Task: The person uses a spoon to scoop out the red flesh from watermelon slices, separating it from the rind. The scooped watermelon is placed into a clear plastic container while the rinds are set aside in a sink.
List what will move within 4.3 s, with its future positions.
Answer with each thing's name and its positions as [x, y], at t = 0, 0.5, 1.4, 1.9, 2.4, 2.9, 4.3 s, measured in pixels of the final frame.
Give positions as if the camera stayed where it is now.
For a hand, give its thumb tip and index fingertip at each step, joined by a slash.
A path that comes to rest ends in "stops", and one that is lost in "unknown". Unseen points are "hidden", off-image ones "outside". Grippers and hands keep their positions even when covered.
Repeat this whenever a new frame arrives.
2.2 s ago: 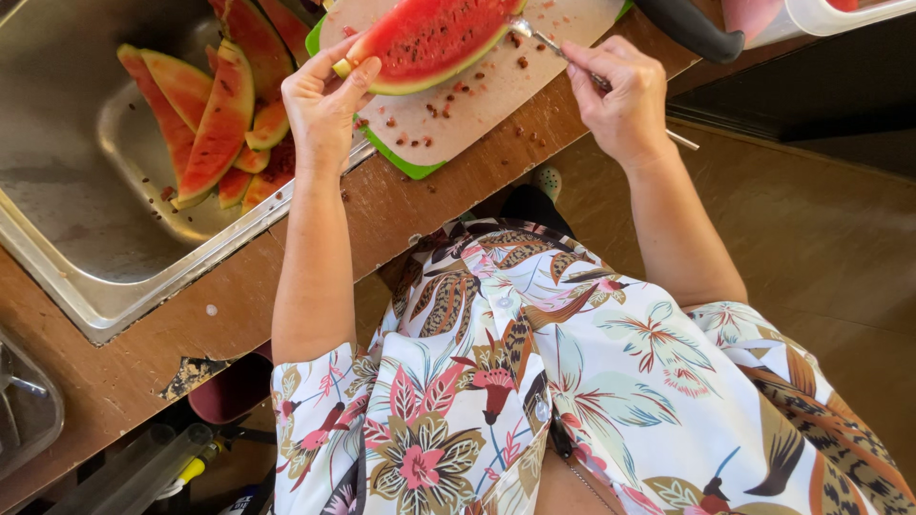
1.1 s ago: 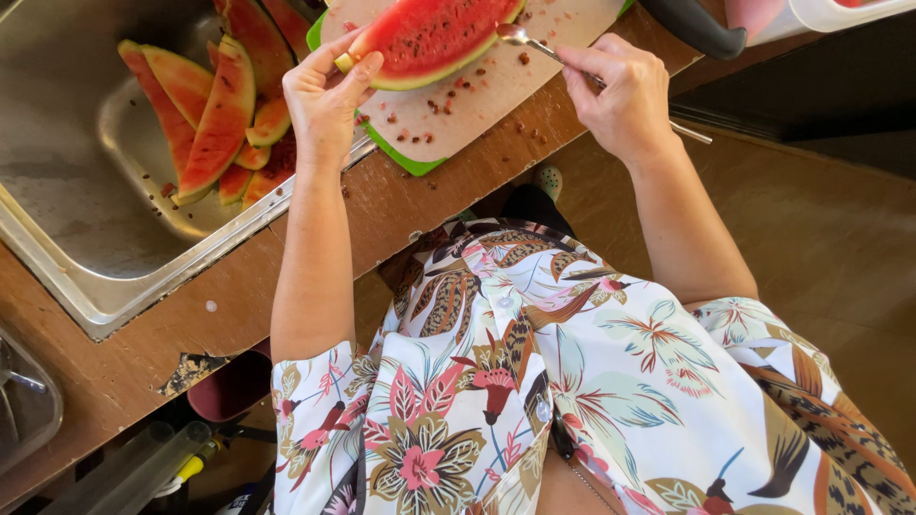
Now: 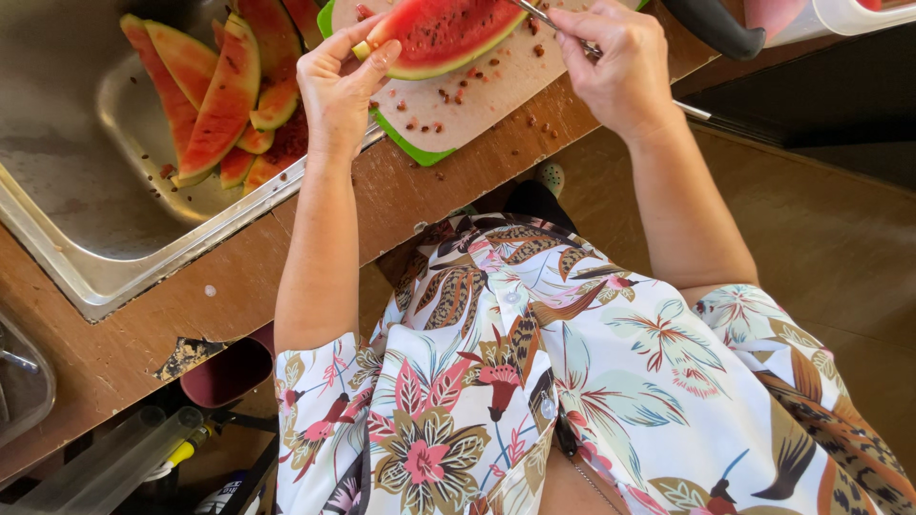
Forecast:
long-handled metal spoon: [593, 51] [604, 72] [607, 71] [601, 71] [594, 64] [623, 57] [600, 56]
right hand: [566, 31]/[552, 10] [566, 52]/[554, 36] [572, 60]/[562, 49] [567, 62]/[556, 46] [560, 51]/[550, 32] [580, 42]/[565, 32] [564, 43]/[553, 29]

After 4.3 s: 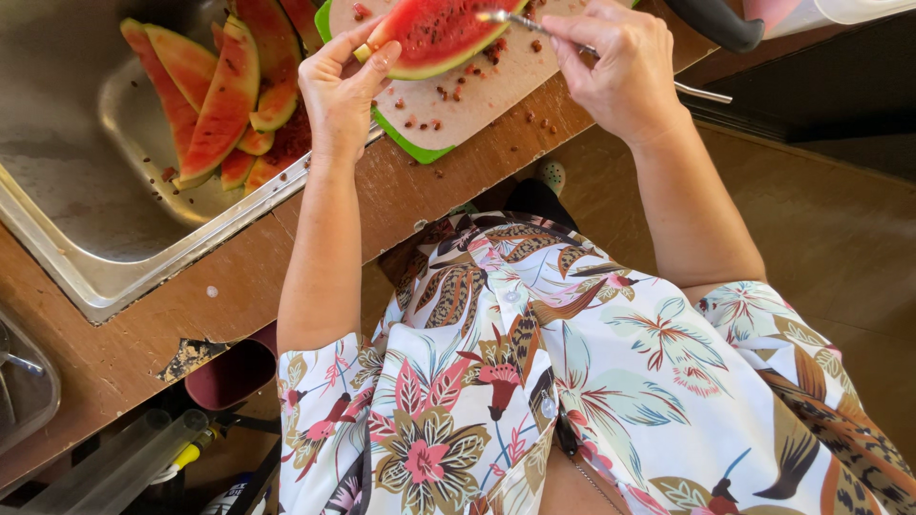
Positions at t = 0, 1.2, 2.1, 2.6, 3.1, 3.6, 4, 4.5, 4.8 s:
long-handled metal spoon: [598, 54] [574, 49] [579, 51] [574, 59] [566, 76] [568, 78] [567, 79] [560, 72] [581, 75]
right hand: [561, 42]/[550, 27] [541, 39]/[529, 29] [546, 37]/[535, 24] [537, 47]/[527, 39] [526, 65]/[517, 55] [528, 67]/[518, 56] [528, 70]/[518, 57] [529, 65]/[518, 51] [547, 63]/[536, 49]

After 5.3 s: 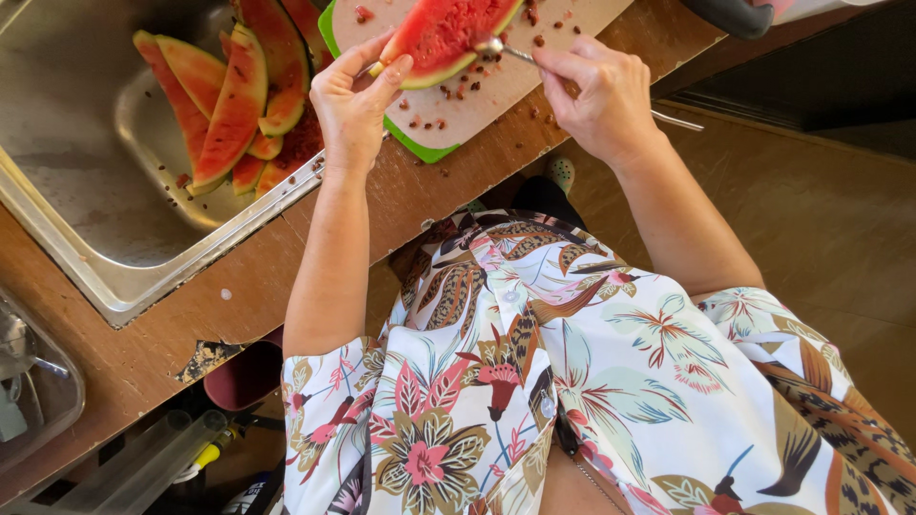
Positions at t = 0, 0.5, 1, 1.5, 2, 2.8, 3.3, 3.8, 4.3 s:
large seeded watermelon wedge: [452, 29] [453, 25] [455, 27] [456, 30] [459, 30] [458, 34] [457, 35] outside [461, 0]
long-handled metal spoon: [584, 82] [561, 74] [559, 73] [565, 76] [552, 68] [558, 61] [597, 38] [552, 79] [566, 79]
left hand: [406, 60]/[393, 29] [405, 58]/[393, 27] [407, 60]/[395, 30] [409, 60]/[397, 32] [412, 61]/[399, 32] [413, 62]/[402, 35] [416, 67]/[404, 38] [408, 79]/[398, 55] [385, 89]/[377, 66]
right hand: [544, 69]/[538, 55] [532, 69]/[522, 55] [529, 60]/[520, 40] [524, 65]/[516, 53] [518, 61]/[508, 51] [521, 54]/[513, 46] [544, 41]/[528, 37] [509, 78]/[492, 66] [506, 87]/[498, 77]

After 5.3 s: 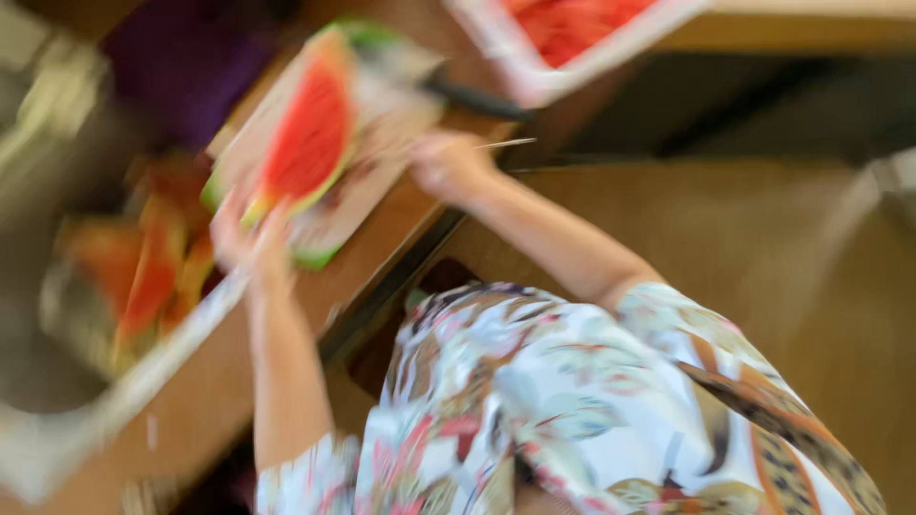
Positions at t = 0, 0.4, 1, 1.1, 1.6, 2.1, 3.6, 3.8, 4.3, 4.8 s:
large seeded watermelon wedge: [309, 129] [431, 78] [340, 85] [322, 92] [290, 129] [303, 146] [308, 160] stops
long-handled metal spoon: [447, 150] [527, 146] [452, 117] [447, 121] [389, 143] [387, 158] [409, 113] [462, 115] hidden hidden
left hand: [287, 198]/[234, 183] [399, 115]/[374, 91] [330, 132]/[290, 105] [324, 135]/[287, 113] [282, 171]/[254, 150] [285, 183]/[261, 162] [282, 183]/[267, 163] [279, 183]/[266, 164] [272, 182]/[260, 166] [271, 180]/[263, 165]
right hand: [416, 164]/[420, 168] [497, 138]/[492, 128] [433, 114]/[433, 107] [427, 123]/[420, 116] [368, 142]/[354, 133] [368, 159]/[354, 151] [376, 130]/[377, 134] [366, 131]/[371, 135] unknown

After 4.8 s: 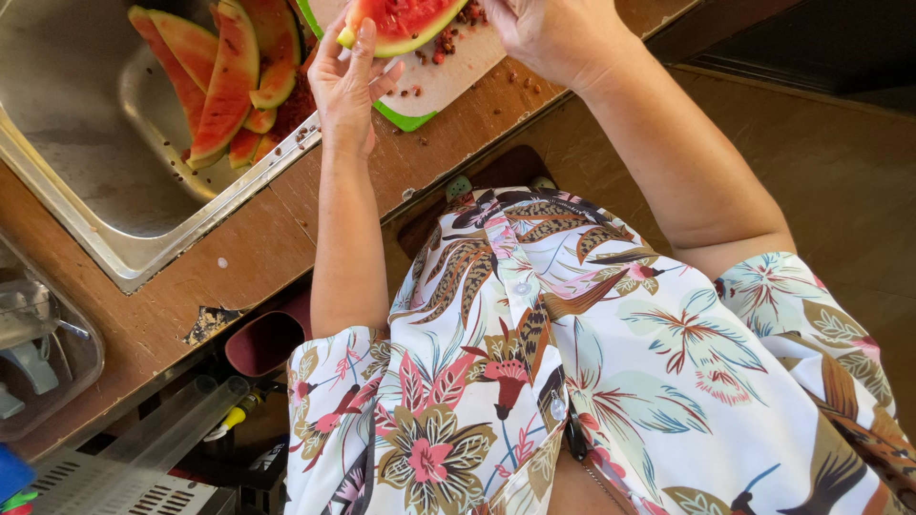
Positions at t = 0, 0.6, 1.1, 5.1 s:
right hand: [493, 1]/[502, 10] [503, 27]/[484, 15] [503, 25]/[487, 16] unknown

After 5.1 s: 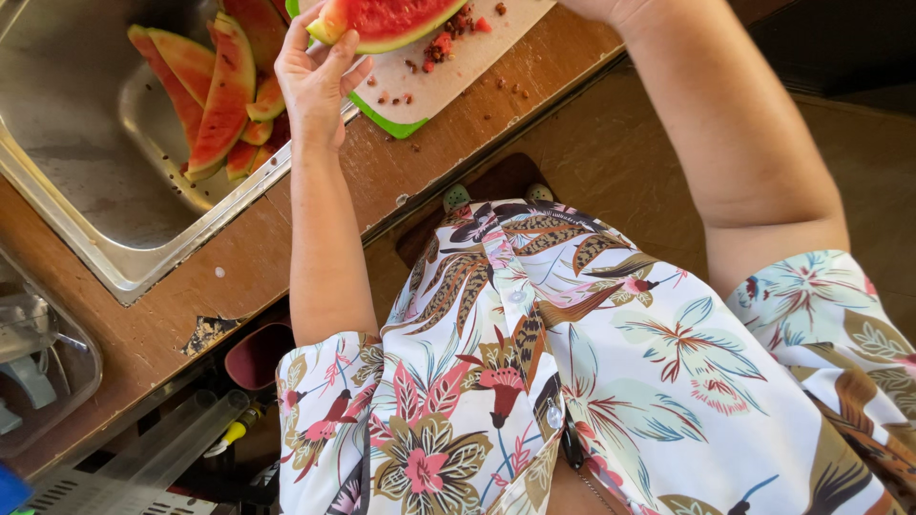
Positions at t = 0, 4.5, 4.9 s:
large seeded watermelon wedge: [394, 17] [380, 26] [379, 31]

